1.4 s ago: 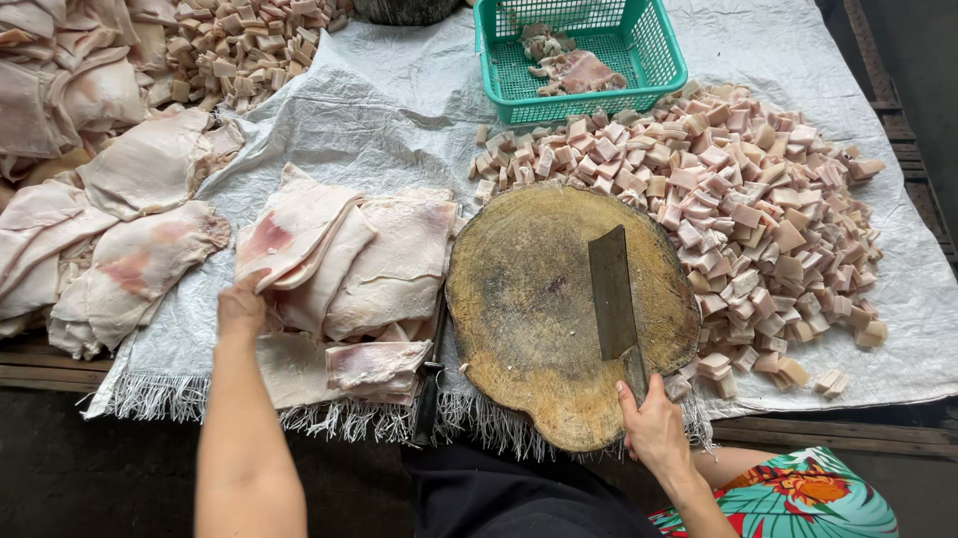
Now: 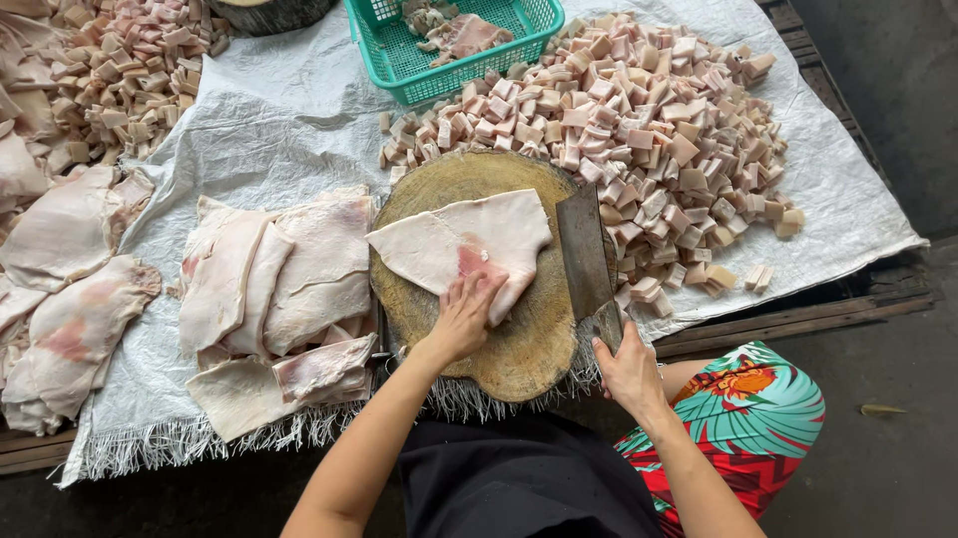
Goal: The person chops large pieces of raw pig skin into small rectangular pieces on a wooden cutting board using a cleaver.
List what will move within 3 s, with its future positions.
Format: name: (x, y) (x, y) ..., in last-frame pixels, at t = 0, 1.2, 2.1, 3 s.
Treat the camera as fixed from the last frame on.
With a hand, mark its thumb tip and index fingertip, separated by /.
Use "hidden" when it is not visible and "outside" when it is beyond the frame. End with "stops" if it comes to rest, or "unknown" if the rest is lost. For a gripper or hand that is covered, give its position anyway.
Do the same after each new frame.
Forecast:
left hand: (473, 325)/(504, 277) (492, 262)/(485, 236) (488, 254)/(500, 259) (412, 259)/(398, 272)

